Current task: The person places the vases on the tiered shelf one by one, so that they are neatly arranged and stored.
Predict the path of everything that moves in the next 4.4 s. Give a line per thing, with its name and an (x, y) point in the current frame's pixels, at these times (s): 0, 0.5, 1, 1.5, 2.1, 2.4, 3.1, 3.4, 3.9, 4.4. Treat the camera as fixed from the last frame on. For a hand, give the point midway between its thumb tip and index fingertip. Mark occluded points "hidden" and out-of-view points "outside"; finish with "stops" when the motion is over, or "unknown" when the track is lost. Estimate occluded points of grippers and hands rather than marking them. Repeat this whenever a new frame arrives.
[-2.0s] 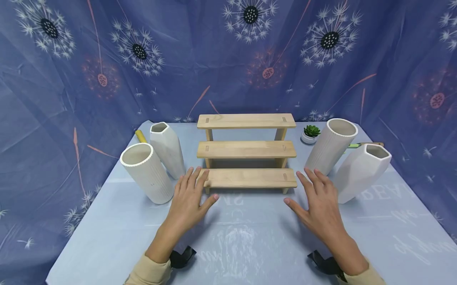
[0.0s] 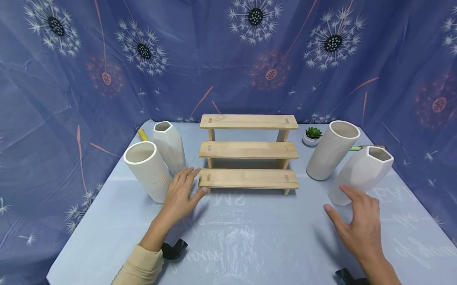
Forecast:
left hand: (202, 179) (202, 178) (202, 178) (202, 178) (204, 178) (206, 178) (209, 178) (210, 177) stops
right hand: (337, 199) (352, 198) (363, 196) (368, 196) (371, 190) (369, 187) (366, 186) (365, 185) (360, 187) (357, 187)

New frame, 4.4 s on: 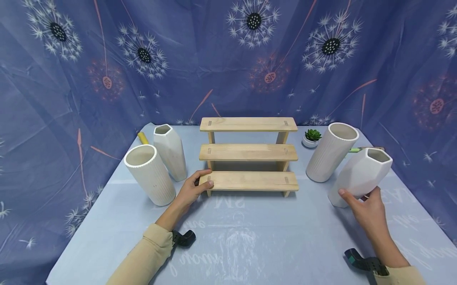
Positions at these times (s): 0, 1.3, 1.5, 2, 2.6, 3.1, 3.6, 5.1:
white faceted vase: (360, 176) (359, 176) (360, 175) (357, 176) (349, 173) (340, 168) (329, 165) (299, 156)
right hand: (357, 188) (354, 189) (354, 189) (351, 191) (343, 186) (332, 179) (321, 175) (292, 165)

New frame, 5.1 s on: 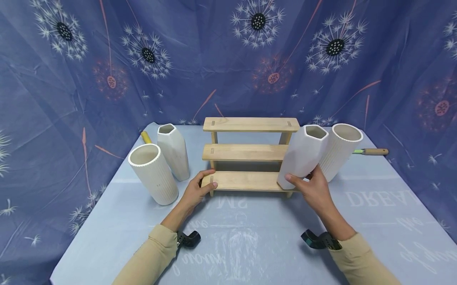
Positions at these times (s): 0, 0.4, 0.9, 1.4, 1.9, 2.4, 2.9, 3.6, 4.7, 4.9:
white faceted vase: (303, 157) (298, 156) (292, 154) (285, 154) stops
right hand: (295, 166) (291, 166) (286, 165) (281, 165) (279, 164) (280, 164) (281, 165) (290, 171) (297, 176) (295, 177)

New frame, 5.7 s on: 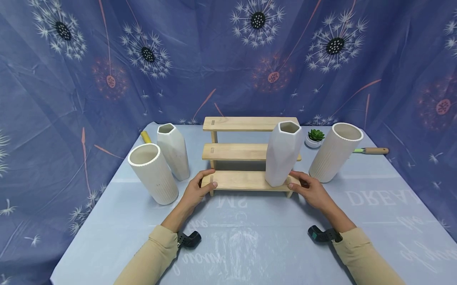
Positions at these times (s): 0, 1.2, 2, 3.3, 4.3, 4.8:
left hand: (215, 178) (211, 179) (200, 189) (171, 195) (146, 195) (145, 190)

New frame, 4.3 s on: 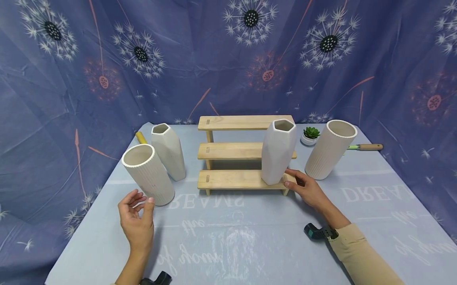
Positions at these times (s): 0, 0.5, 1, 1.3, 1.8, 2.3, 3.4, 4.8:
white ribbed cylindrical vase: (149, 174) (149, 174) (149, 174) (148, 174) (149, 174) (149, 174) (149, 175) (179, 163)
left hand: (141, 196) (140, 191) (145, 184) (149, 184) (151, 183) (152, 182) (154, 184) (184, 172)

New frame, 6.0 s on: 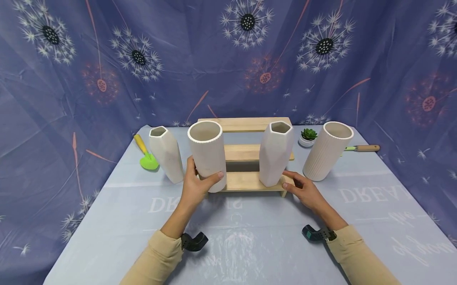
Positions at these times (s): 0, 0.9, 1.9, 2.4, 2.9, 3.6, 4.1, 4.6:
white ribbed cylindrical vase: (208, 156) (220, 155) stops
left hand: (212, 164) (223, 162) (225, 163) (225, 163) (223, 163) (214, 167) (201, 171) (187, 172)

